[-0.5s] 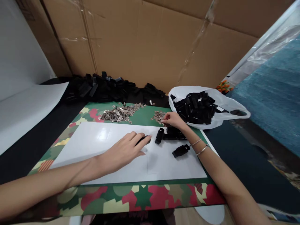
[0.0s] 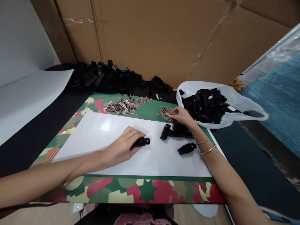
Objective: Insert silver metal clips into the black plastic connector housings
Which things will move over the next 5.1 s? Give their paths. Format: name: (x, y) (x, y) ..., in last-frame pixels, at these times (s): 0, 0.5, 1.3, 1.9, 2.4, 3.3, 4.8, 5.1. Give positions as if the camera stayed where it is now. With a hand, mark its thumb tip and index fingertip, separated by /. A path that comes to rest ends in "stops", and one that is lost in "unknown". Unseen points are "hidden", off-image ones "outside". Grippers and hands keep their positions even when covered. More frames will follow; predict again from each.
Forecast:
black plastic connector housing: (141, 142) (142, 142) (143, 143) (143, 144) (142, 143) (143, 151) (143, 153) (145, 147)
small silver metal clip: hidden hidden (154, 142) (161, 138) (153, 140) (151, 144) (151, 146) (153, 142)
left hand: (142, 145)/(147, 137) (141, 144)/(148, 139) (141, 146)/(148, 138) (141, 147)/(148, 140) (140, 146)/(147, 139) (138, 148)/(153, 146) (141, 153)/(154, 145) (147, 151)/(151, 135)
right hand: (169, 116)/(172, 114) (171, 116)/(173, 115) (156, 140)/(157, 135) (161, 140)/(160, 128) (158, 143)/(153, 140) (153, 146)/(153, 136) (151, 147)/(145, 146) (152, 144)/(149, 142)

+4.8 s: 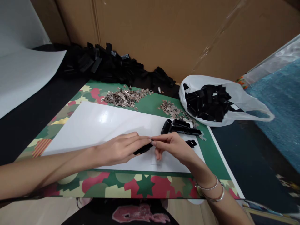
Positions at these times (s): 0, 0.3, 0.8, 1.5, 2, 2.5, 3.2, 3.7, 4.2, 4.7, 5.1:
black plastic connector housing: (143, 149) (144, 142) (134, 148) (136, 152) (136, 152) (139, 150) (139, 151) (139, 150) stops
small silver metal clip: (151, 141) (153, 137) (145, 148) hidden hidden hidden (149, 150) hidden hidden hidden hidden
left hand: (140, 148)/(156, 142) (147, 148)/(152, 130) (147, 138)/(150, 150) (154, 149)/(148, 160) (152, 148)/(145, 161) (152, 150)/(144, 161) (151, 153)/(145, 159) (150, 151)/(146, 155) (150, 151)/(146, 156) (149, 154)/(146, 158) (148, 150)/(145, 152)
right hand: (152, 143)/(145, 141) (153, 139)/(149, 137) (144, 156)/(143, 144) (146, 154)/(145, 146) (146, 153)/(146, 146) (148, 167)/(149, 147) (152, 161)/(153, 154) (153, 160)/(152, 152) (154, 152)/(153, 153) (155, 165)/(153, 155) (150, 161)/(153, 153)

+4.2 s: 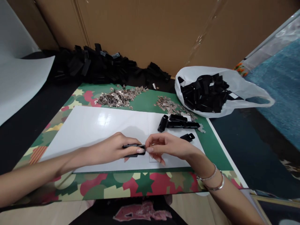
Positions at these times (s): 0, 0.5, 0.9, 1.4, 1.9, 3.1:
black plastic connector housing: (134, 149) (135, 150) (135, 149) (135, 147) (136, 147) (129, 139)
left hand: (144, 150)/(142, 156) (144, 153)/(142, 157) (143, 149)/(141, 151) (143, 145)/(140, 148) (142, 146)/(137, 150) (130, 139)/(133, 136)
right hand: (147, 151)/(148, 152) (149, 164)/(148, 154) (145, 160)/(148, 151) (143, 155)/(147, 149) (143, 154)/(147, 149) (134, 109)/(139, 112)

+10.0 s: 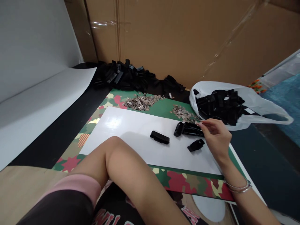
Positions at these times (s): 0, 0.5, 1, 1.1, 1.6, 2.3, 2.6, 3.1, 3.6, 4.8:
black plastic connector housing: (160, 137) (160, 137) (166, 139) (167, 139) (157, 130) (161, 126) (164, 130) (165, 134) (168, 140) (168, 137)
small silver metal clip: (197, 123) (197, 123) (191, 128) (191, 126) (190, 126) (182, 131) (177, 134) (177, 135) (176, 139) (179, 140)
right hand: (200, 124)/(202, 122) (199, 124)/(201, 122) (198, 123)/(193, 125) (199, 123)/(193, 124) (195, 128)/(191, 124) (186, 135)/(182, 133) (181, 138)/(177, 135) (179, 138)/(176, 135) (178, 142)/(179, 132) (181, 151)/(178, 138)

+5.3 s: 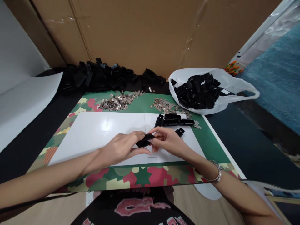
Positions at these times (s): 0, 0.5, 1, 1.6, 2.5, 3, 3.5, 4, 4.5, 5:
black plastic connector housing: (145, 141) (144, 140) (143, 142) (143, 141) (141, 133) (141, 141) stops
left hand: (148, 155)/(146, 139) (148, 151)/(145, 140) (148, 154)/(146, 139) (149, 154)/(145, 139) (146, 141)/(138, 132) (149, 142)/(150, 143) (151, 142)/(152, 146) (151, 141)/(152, 147) (152, 143)/(151, 147) (152, 144)/(151, 148)
right hand: (150, 140)/(149, 136) (151, 141)/(149, 135) (150, 141)/(151, 135) (153, 140)/(150, 133) (154, 142)/(149, 130) (150, 146)/(146, 140) (149, 147)/(145, 140) (149, 147)/(145, 140) (150, 147)/(145, 141) (151, 148)/(146, 142)

